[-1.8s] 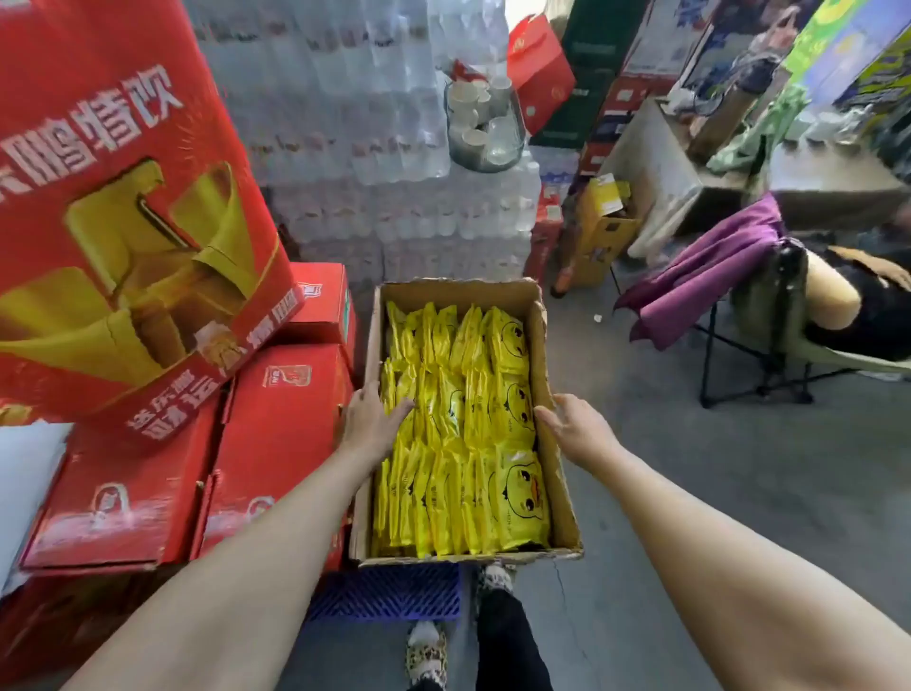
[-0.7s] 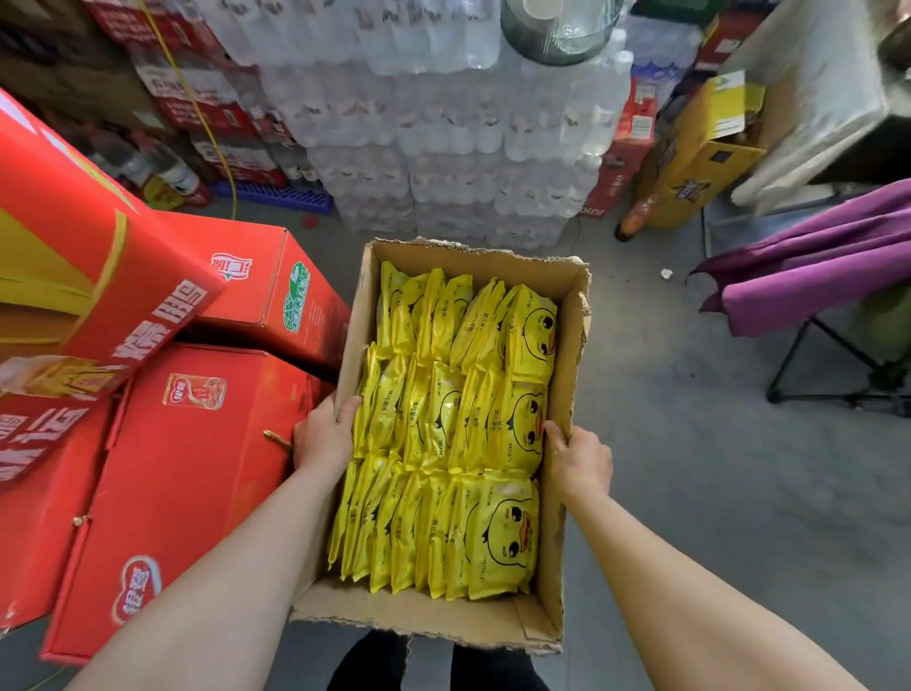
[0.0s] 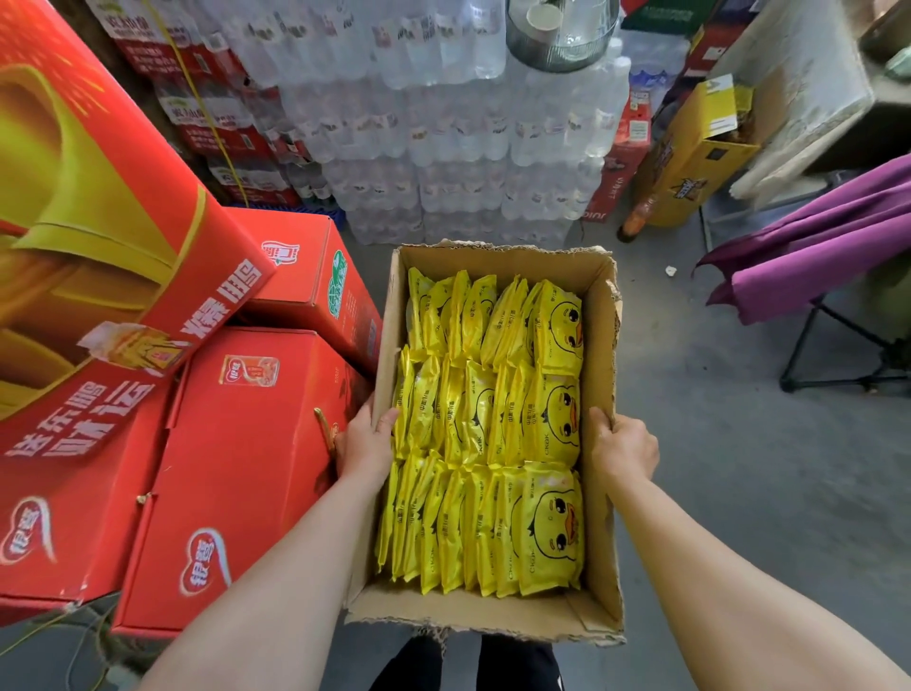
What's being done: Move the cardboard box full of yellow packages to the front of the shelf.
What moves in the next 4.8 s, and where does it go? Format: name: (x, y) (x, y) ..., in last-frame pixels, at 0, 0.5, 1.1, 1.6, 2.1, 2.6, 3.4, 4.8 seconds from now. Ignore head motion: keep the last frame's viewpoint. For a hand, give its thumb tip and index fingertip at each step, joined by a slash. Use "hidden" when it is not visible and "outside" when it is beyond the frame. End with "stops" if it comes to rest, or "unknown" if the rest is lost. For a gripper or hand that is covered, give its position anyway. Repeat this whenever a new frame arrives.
cardboard box of yellow packages: (490, 439) (533, 540) outside outside outside outside hidden outside
left hand: (393, 406)/(382, 393) (443, 510)/(430, 503) outside outside outside unknown
right hand: (600, 406)/(596, 437) (696, 587)/(684, 611) outside outside unknown

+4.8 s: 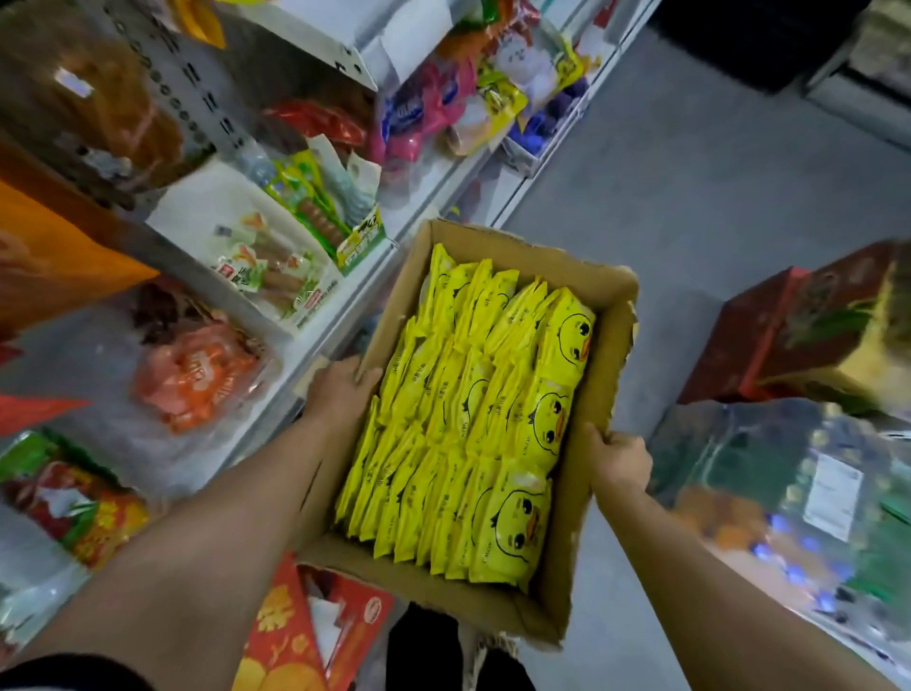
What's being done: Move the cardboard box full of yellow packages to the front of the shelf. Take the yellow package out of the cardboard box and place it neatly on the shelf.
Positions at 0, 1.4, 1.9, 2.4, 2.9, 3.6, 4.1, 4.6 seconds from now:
cardboard box of yellow packages: (467, 425) (473, 416) (459, 391) stops
yellow duck package: hidden hidden hidden hidden hidden (507, 497) (481, 497) (453, 437)
yellow duck package: hidden hidden hidden hidden hidden hidden (511, 416) (486, 322)
left hand: (378, 370)/(375, 374) (428, 335)/(402, 315) (468, 243)/(429, 111) (389, 214)/(228, 19) (369, 368)/(296, 357) (514, 479)/(472, 492) (508, 517)/(489, 512) (440, 435)/(431, 443)
right hand: (593, 428)/(604, 461) (576, 376)/(579, 383) (641, 123)/(577, 17) (495, 111)/outside (404, 301)/(345, 275) (532, 414)/(518, 404) (527, 411)/(525, 404) (463, 295)/(464, 296)

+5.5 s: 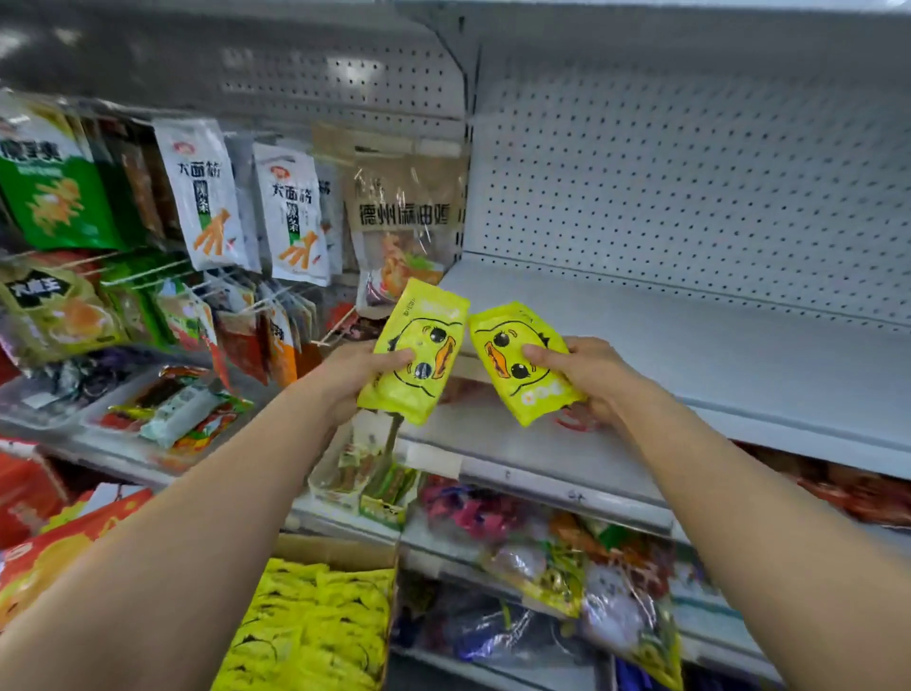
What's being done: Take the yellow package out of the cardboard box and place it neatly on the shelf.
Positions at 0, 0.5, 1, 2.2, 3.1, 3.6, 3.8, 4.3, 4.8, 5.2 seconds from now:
yellow duck package: (416, 350) (532, 300) (509, 267) (505, 250) (508, 234) (506, 229) (506, 230) (508, 219) hidden hidden
yellow duck package: (524, 362) (668, 300) (629, 258) (583, 255) (509, 263) (503, 258) (504, 257) (514, 253) stops
left hand: (413, 361)/(416, 360) (529, 308)/(518, 299) (507, 266)/(504, 255) (497, 246)/(499, 228) (500, 254)/(497, 233) (493, 250)/(484, 226) (491, 249)/(483, 214) (493, 232)/(476, 205) (394, 338)/(356, 294) (264, 469)/(224, 416)
right hand: (520, 358)/(527, 359) (665, 306)/(673, 292) (627, 259)/(635, 243) (583, 255)/(586, 241) (524, 255)/(531, 237) (520, 256)/(534, 237) (519, 252)/(536, 227) (531, 219)/(540, 202) (439, 313)/(430, 276) (327, 439)/(315, 391)

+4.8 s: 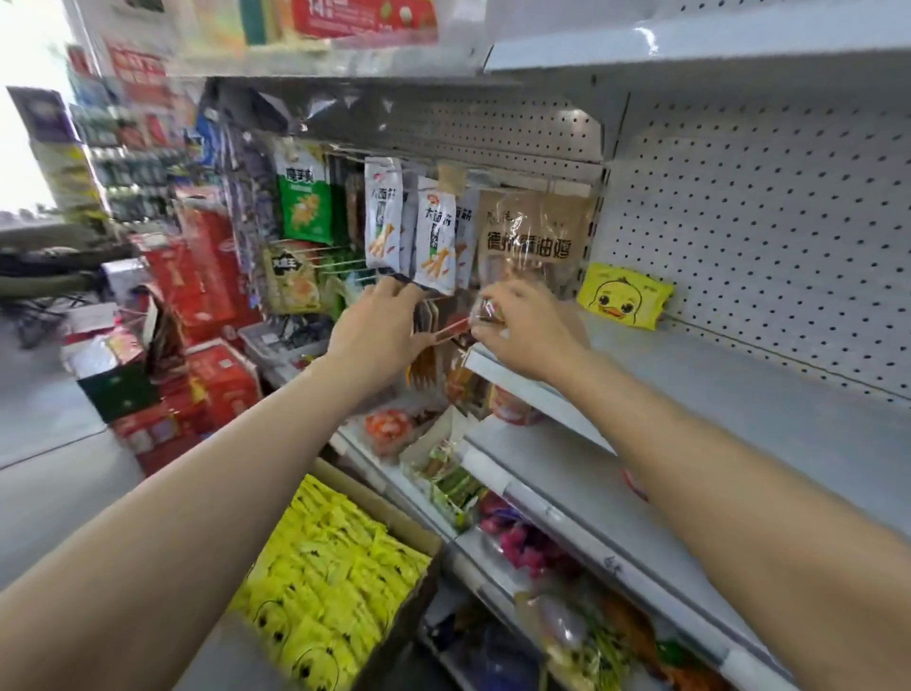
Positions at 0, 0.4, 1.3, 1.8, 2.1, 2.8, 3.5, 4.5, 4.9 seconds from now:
yellow duck package: hidden hidden hidden hidden (242, 535) (252, 549) (281, 505) (496, 335) (605, 331)
yellow duck package: hidden hidden hidden (247, 568) (289, 548) (314, 557) (371, 496) (621, 324) (738, 331)
left hand: (434, 335)/(418, 294) (317, 402)/(307, 357) (243, 516)/(248, 498) (231, 557)/(233, 544) (247, 536)/(253, 512) (235, 541)/(243, 523) (274, 493)/(255, 500) (484, 348)/(494, 340) (598, 331)/(591, 314)
right hand: (475, 323)/(483, 292) (366, 398)/(374, 362) (278, 504)/(292, 495) (248, 556)/(264, 546) (293, 531)/(299, 525) (304, 530)/(323, 541) (363, 489)/(367, 489) (620, 330)/(624, 317) (736, 334)/(739, 322)

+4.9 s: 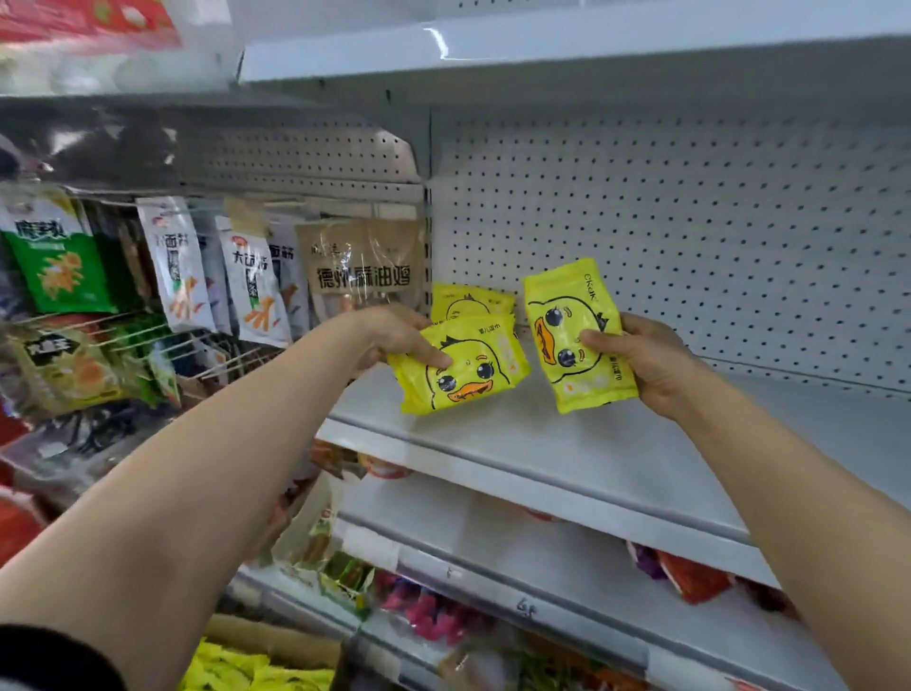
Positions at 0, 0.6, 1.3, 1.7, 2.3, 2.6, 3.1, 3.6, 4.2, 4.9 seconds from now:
yellow duck package: (460, 363) (457, 330) (467, 327) (444, 318) (460, 302) (462, 301) (459, 305) (459, 305) hidden hidden
yellow duck package: (579, 336) (571, 313) (531, 300) (476, 318) (457, 334) (459, 335) (463, 324) stops
left hand: (452, 366)/(442, 346) (453, 328)/(453, 310) (460, 325)/(460, 291) (461, 291)/(465, 269) (450, 323)/(445, 302) (451, 320)/(446, 297) (410, 327)/(410, 294) (266, 438)/(245, 397) (12, 546)/outside outside/(48, 666)
right hand: (579, 341)/(578, 327) (570, 312)/(571, 303) (527, 296)/(535, 286) (473, 310)/(477, 294) (468, 335)/(483, 307) (469, 331)/(488, 301) (461, 312)/(470, 279) (311, 413)/(322, 375) (66, 529)/(95, 482) (100, 685)/(133, 662)

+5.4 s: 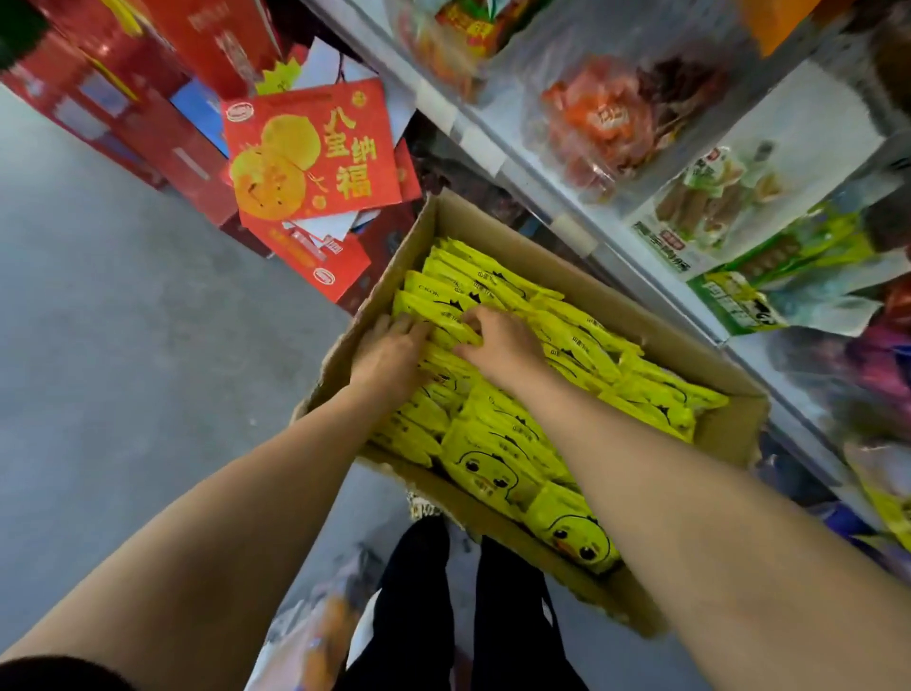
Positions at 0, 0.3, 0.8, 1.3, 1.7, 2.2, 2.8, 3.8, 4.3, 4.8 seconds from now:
yellow duck package: (438, 349) (436, 339) (530, 418) hidden hidden hidden hidden hidden hidden hidden
yellow duck package: (438, 316) (446, 300) (656, 296) hidden hidden hidden hidden hidden hidden hidden
left hand: (430, 374)/(427, 329) (425, 368)/(425, 350) (532, 369)/(535, 340) unknown
right hand: (452, 347)/(462, 319) (470, 332)/(474, 328) (673, 264)/(690, 259) unknown

